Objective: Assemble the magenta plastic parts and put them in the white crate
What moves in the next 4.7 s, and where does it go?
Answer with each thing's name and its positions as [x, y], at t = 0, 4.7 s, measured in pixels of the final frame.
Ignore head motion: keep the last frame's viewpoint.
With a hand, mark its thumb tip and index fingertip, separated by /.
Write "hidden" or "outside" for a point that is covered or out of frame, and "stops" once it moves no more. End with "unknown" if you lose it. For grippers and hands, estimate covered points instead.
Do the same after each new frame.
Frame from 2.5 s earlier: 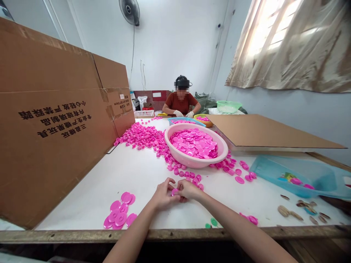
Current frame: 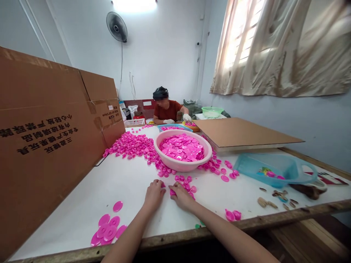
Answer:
left hand: [163, 189]/[163, 185] [153, 198]/[154, 196]

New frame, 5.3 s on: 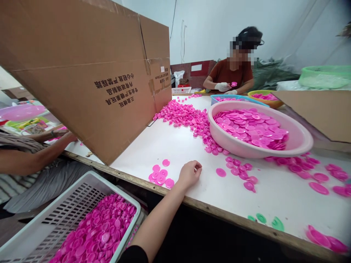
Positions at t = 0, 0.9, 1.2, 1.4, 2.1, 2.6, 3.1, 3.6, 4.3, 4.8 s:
magenta plastic disc: [220, 172] [220, 172] [220, 172] [220, 172] [220, 172] [220, 172] [220, 172] [225, 176] [200, 154] [200, 154]
magenta plastic disc: hidden hidden hidden hidden hidden hidden hidden [245, 191] [231, 168] [220, 173]
left hand: [200, 169]/[202, 168] [200, 170]/[202, 169] [200, 170]/[202, 169] [201, 170]/[202, 169] [170, 156]/[165, 153] [182, 157]/[178, 156] [179, 157]/[177, 156] [225, 178]/[229, 174] [214, 157]/[215, 145] [222, 176]/[220, 163]

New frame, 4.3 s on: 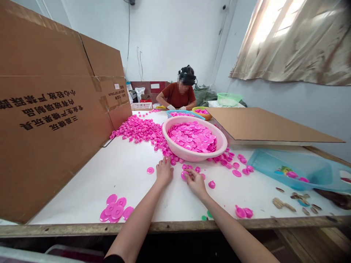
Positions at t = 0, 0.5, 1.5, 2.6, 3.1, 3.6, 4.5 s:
magenta plastic disc: [150, 170] [150, 170] [150, 170] [150, 170] [150, 170] [150, 170] [174, 180]
magenta plastic disc: [184, 176] [177, 183] [172, 185] [173, 189] hidden hidden hidden
left hand: [171, 168]/[170, 158] [178, 187]/[175, 174] [179, 190]/[174, 170] [170, 170]/[170, 166] [132, 188]/[134, 194] unknown
right hand: [185, 174]/[184, 171] [176, 180]/[177, 178] [172, 181]/[175, 181] [173, 188]/[176, 187] [142, 193]/[140, 183] [151, 195]/[141, 187] [174, 174]/[173, 176]

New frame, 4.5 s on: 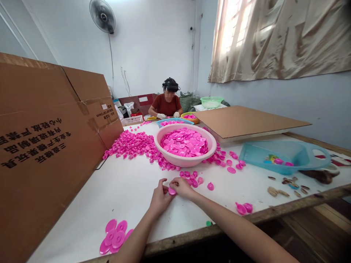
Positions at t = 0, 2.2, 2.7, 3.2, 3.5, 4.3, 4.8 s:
magenta plastic disc: [122, 226] [129, 222] [189, 208] [176, 194] [176, 194] [178, 199] hidden
right hand: [173, 184]/[172, 187] [139, 229]/[129, 231] [189, 211]/[185, 208] [177, 188]/[175, 188] [175, 191]/[176, 190] [177, 198]/[181, 197] [169, 204]/[171, 207]

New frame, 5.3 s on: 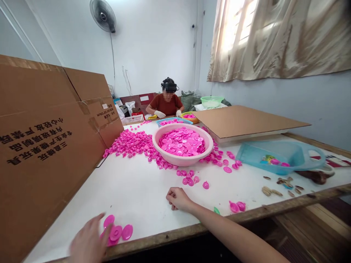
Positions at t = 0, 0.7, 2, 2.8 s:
magenta plastic disc: hidden hidden [164, 188] [167, 198]
left hand: [121, 213]/[117, 205] [170, 177]/[169, 175] [166, 196]/[163, 186] [163, 180]/[162, 179]
right hand: [169, 197]/[168, 199] [180, 177]/[178, 176] [163, 184]/[161, 182] [165, 195]/[167, 191]

